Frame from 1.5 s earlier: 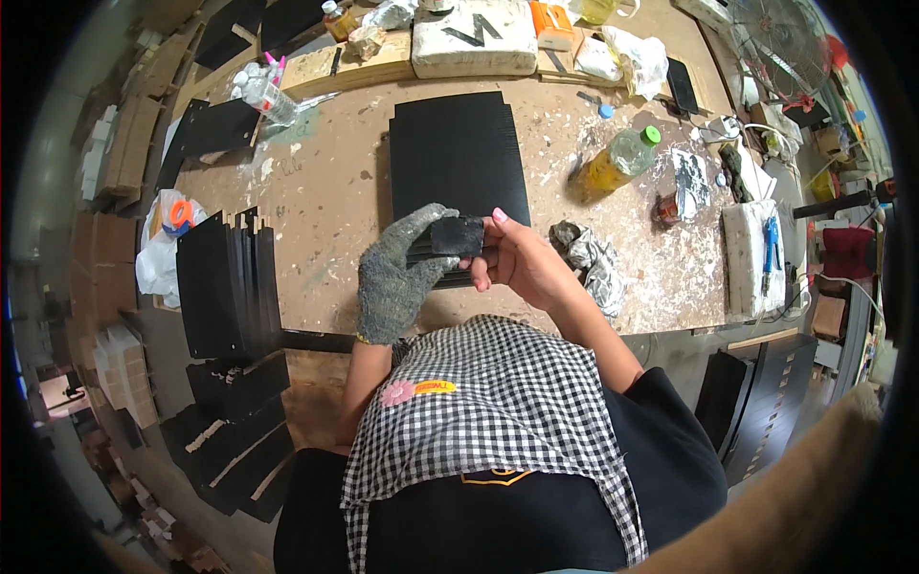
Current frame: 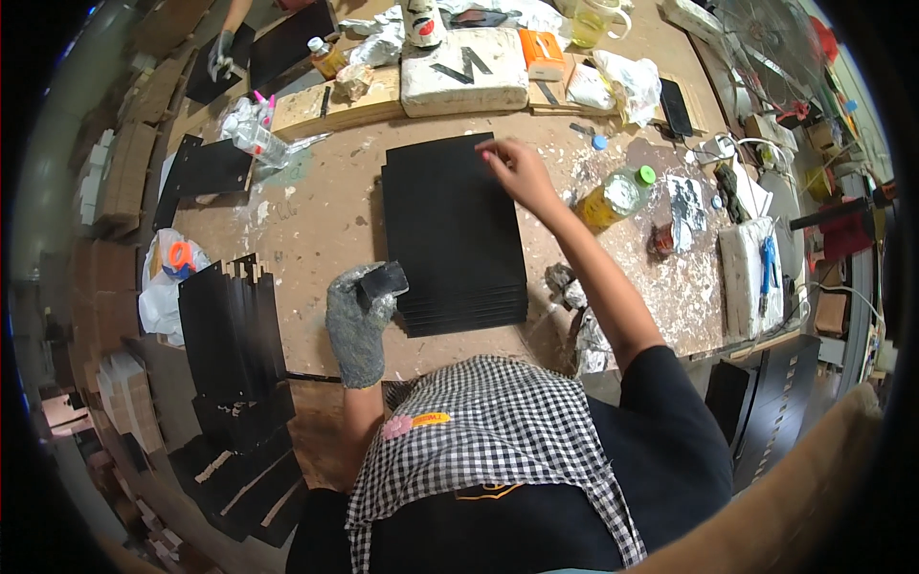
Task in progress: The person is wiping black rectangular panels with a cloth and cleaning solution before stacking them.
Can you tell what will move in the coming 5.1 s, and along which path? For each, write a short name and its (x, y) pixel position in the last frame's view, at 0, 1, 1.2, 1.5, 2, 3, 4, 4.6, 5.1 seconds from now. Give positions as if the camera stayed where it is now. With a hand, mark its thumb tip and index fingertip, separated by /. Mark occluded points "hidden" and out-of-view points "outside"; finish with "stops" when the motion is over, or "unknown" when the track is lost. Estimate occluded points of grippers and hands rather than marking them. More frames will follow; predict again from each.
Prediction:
small black and white applicator pad: (382, 281) (323, 342) (321, 348) (321, 366) (341, 370) (382, 334) (370, 350) (367, 324) (357, 318)
metal cutter blade: (478, 60) (461, 57) (404, 138) (382, 253) (353, 392) (377, 352) (383, 357) (403, 294) (511, 36)
left hand: (391, 293)/(366, 271) (305, 357)/(313, 334) (305, 366)/(292, 339) (327, 375)/(330, 350) (342, 382)/(328, 352) (393, 338)/(359, 330) (348, 350)/(357, 344) (369, 332)/(370, 322) (369, 337)/(365, 313)
right hand: (487, 156)/(483, 153) (473, 72)/(471, 75) (428, 152)/(421, 142) (407, 247)/(408, 196) (387, 344)/(382, 329) (411, 349)/(414, 340) (416, 340)/(414, 344) (440, 266)/(436, 264) (511, 42)/(528, 33)

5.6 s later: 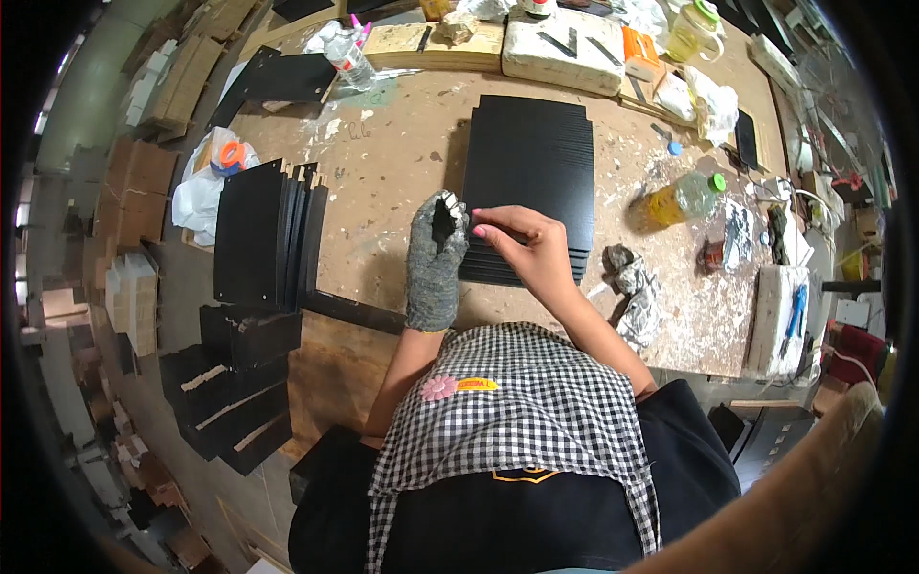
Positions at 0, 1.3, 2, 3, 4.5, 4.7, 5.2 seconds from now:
small black and white applicator pad: (447, 218) (497, 238) (498, 240) (511, 219) (410, 233) (424, 226) (415, 171)
white printed paper cup: (540, 6) (540, 6) (540, 6) (540, 6) outside outside (467, 21)
left hand: (463, 230)/(449, 200) (502, 254)/(495, 219) (509, 258)/(497, 213) (494, 231)/(498, 198) (390, 233)/(400, 219) (400, 224)/(412, 208) (394, 177)/(395, 161)
right hand: (483, 228)/(480, 213) (515, 244)/(516, 246) (513, 252)/(517, 250) (560, 213)/(556, 218) (535, 5)/outside outside (467, 80)/(468, 44)

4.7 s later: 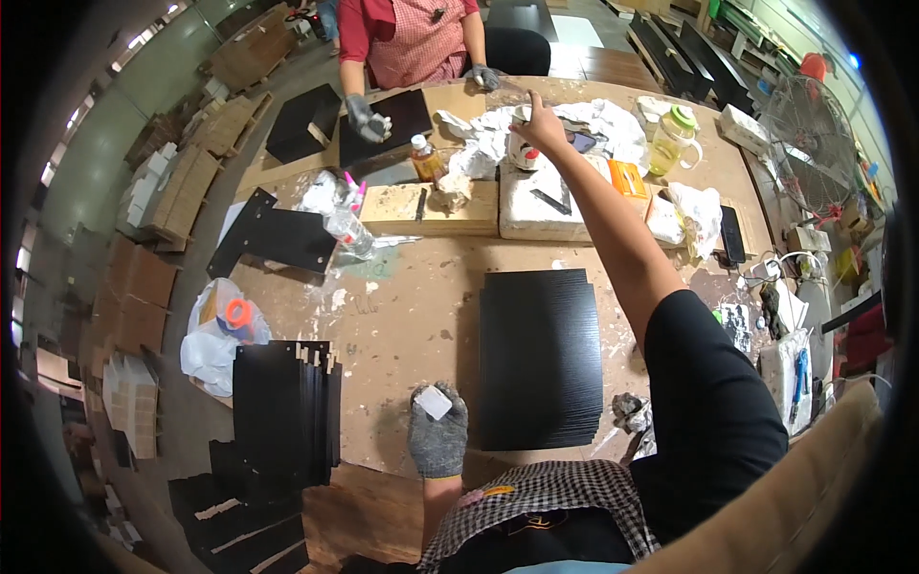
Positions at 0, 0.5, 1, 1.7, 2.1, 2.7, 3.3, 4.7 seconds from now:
small black and white applicator pad: (432, 403) (419, 359) (427, 360) (468, 288) (485, 172) (506, 159) (517, 163) (440, 268)
white printed paper cup: (526, 141) (464, 220) (481, 209) stops
thin dark paint spatula: hidden hidden hidden (526, 135) (537, 141) (547, 151) (544, 157) hidden
left hand: (409, 403)/(418, 387) (399, 368)/(397, 347) (422, 362)/(421, 347) (479, 295)/(456, 268) (490, 185)/(471, 164) (510, 168)/(487, 147) (522, 174)/(495, 152) (450, 280)/(416, 260)
right hand: (508, 127)/(533, 90) (458, 240)/(455, 200) (500, 151)/(504, 129) (525, 136)/(525, 135) (551, 136)/(555, 138) (562, 152)/(561, 157) (558, 159)/(560, 165) (553, 167)/(535, 143)

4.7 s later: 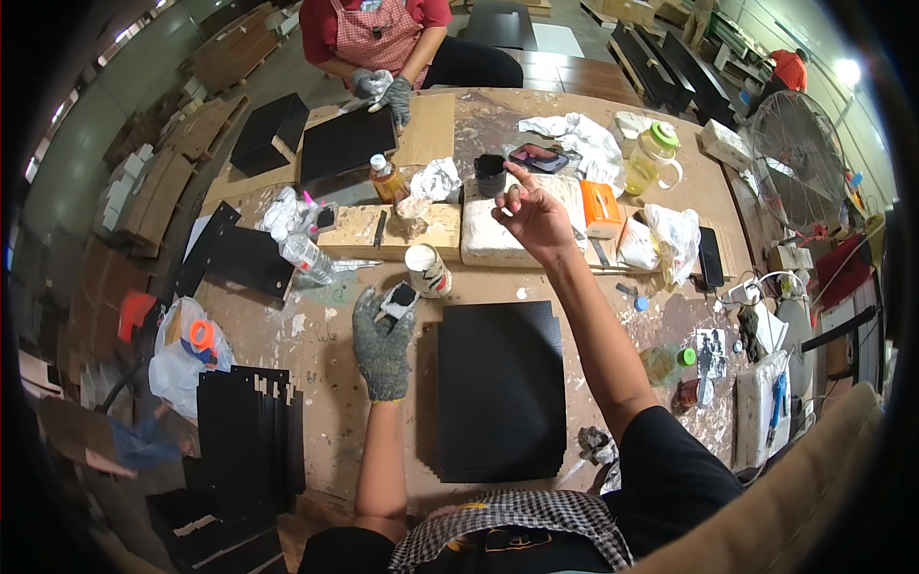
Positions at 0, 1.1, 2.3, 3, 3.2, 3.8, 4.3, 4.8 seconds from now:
small black and white applicator pad: (399, 300) (375, 395) (362, 395) (364, 426) (367, 430) (366, 437) stops
white printed paper cup: (428, 271) (491, 146) (563, 236) stops
stained white rag: (599, 453) (599, 453) (599, 453) (594, 456) (592, 458) (611, 443) (599, 434) (609, 439)
left hand: (410, 314)/(375, 290) (385, 406)/(353, 392) (369, 409)/(346, 390) (370, 437)/(346, 419) (374, 440)/(353, 424) (368, 448)/(347, 432) stops
right hand: (524, 194)/(506, 163) (495, 132)/(525, 82) (617, 469)/(630, 448) (598, 469)/(598, 440) (589, 474)/(599, 441) (614, 465)/(644, 436) (607, 455)/(622, 431) (617, 459)/(630, 434)

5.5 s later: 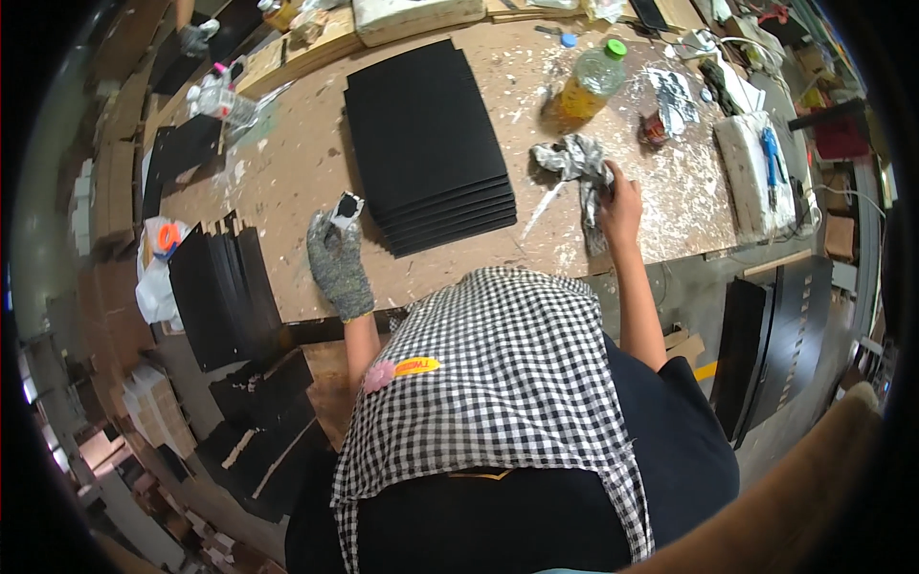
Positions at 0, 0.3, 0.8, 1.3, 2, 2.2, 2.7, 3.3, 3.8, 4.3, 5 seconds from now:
small black and white applicator pad: (346, 210) (383, 208) (451, 239) (523, 223) (416, 209) (397, 209) (400, 211) (416, 219) (539, 198) (376, 230) (483, 217)
left hand: (350, 230)/(323, 219) (387, 229)/(354, 209) (453, 261)/(426, 232) (374, 232)/(354, 216) (404, 155)/(382, 140) (408, 154)/(386, 139) (406, 154)/(386, 142) (401, 155)/(386, 142) stops
right hand: (608, 194)/(606, 162) (536, 199)/(533, 179) (467, 258)/(455, 228) (538, 228)/(523, 225) (414, 223)/(424, 199) (398, 219)/(407, 197) (402, 218)/(413, 196) (415, 228)/(429, 206) (524, 197)/(546, 193) (379, 242)/(389, 221) (474, 221)/(498, 211)

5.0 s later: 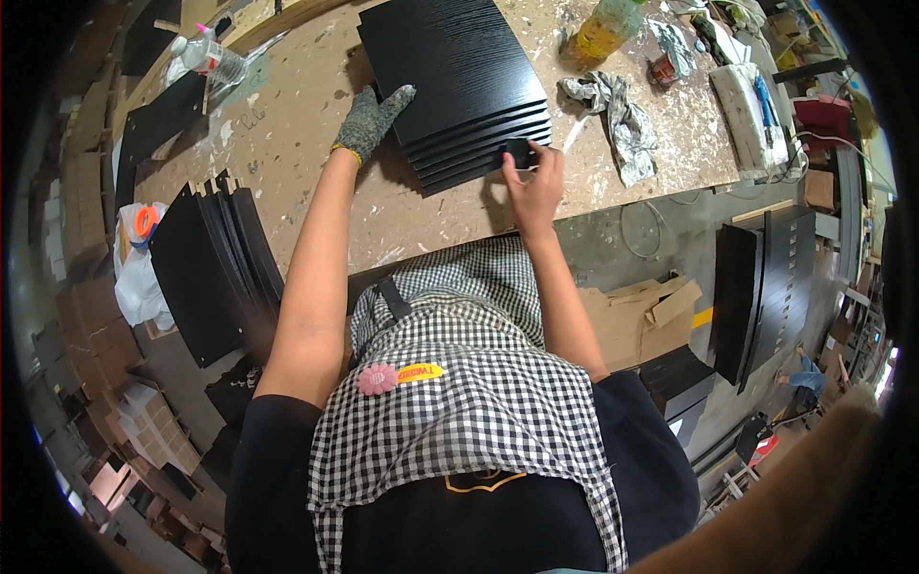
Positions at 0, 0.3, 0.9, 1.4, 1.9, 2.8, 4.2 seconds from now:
small black and white applicator pad: (518, 154) (404, 192) (575, 139) (531, 158) (425, 187) (448, 187) (493, 176)
right hand: (509, 158)/(534, 147) (407, 203)/(418, 176) (559, 139)/(582, 135) (517, 162)/(539, 147) (428, 200)/(440, 178) (452, 197)/(466, 172) (477, 187)/(496, 168)

